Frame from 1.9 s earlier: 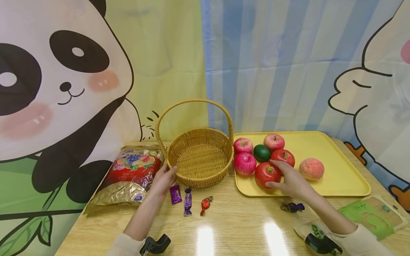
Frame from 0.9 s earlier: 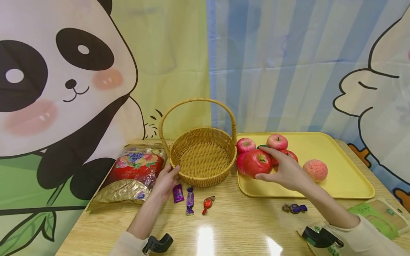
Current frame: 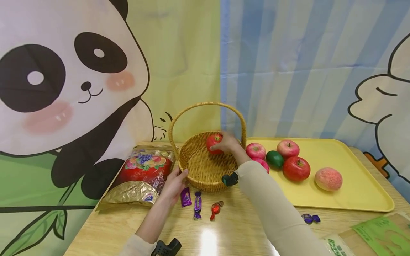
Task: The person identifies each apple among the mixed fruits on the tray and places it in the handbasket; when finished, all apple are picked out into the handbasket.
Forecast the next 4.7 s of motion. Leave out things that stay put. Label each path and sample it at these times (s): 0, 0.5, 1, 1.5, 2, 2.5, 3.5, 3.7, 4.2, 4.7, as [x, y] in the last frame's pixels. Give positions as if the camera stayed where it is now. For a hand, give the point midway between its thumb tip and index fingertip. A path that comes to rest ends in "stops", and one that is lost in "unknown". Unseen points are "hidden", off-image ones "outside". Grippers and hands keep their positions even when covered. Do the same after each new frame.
red apple: [296, 169] [296, 169] [296, 169] [296, 169] [296, 169] [296, 168] [298, 165] [288, 162] [227, 158] [201, 154]
right hand: [213, 140] [213, 143] [215, 142] [252, 165] [314, 163] [298, 165] [298, 165] [287, 162] [225, 155] [197, 152]

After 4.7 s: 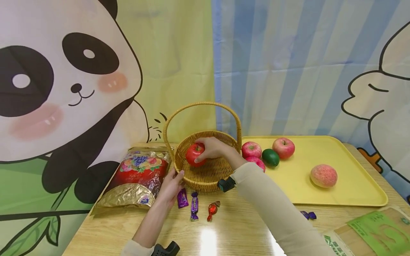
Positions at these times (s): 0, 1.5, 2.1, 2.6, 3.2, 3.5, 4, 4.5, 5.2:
deep pink apple: [258, 164] [258, 164] [258, 164] [254, 169] [256, 166] [247, 162] [208, 168] [198, 170] [198, 170]
right hand: [193, 152] [206, 159] [253, 162] [253, 168] [255, 166] [244, 162] [204, 167] [195, 170] [198, 168]

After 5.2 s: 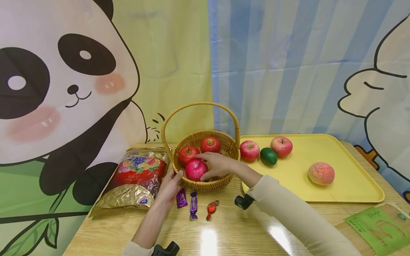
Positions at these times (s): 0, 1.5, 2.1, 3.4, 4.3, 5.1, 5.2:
pink apple: [249, 151] [249, 150] [249, 150] [221, 160] [217, 170] stops
right hand: [196, 168] [248, 148] [248, 149] [219, 158] [214, 169] [242, 152] [257, 146]

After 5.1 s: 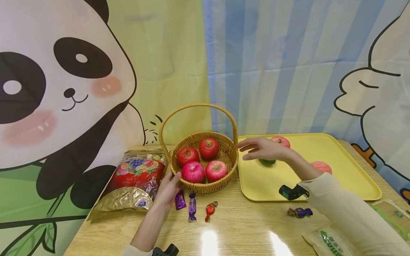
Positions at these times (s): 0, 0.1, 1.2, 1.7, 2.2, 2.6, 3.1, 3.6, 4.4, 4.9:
pale pink apple: [281, 142] [281, 142] [279, 146] [280, 147] [275, 138] [246, 145] [218, 149] [215, 148] [216, 151] [216, 152]
right hand: [240, 153] [254, 146] [279, 145] [281, 145] [275, 136] [247, 143] [219, 148] [216, 147] [217, 151] [216, 152]

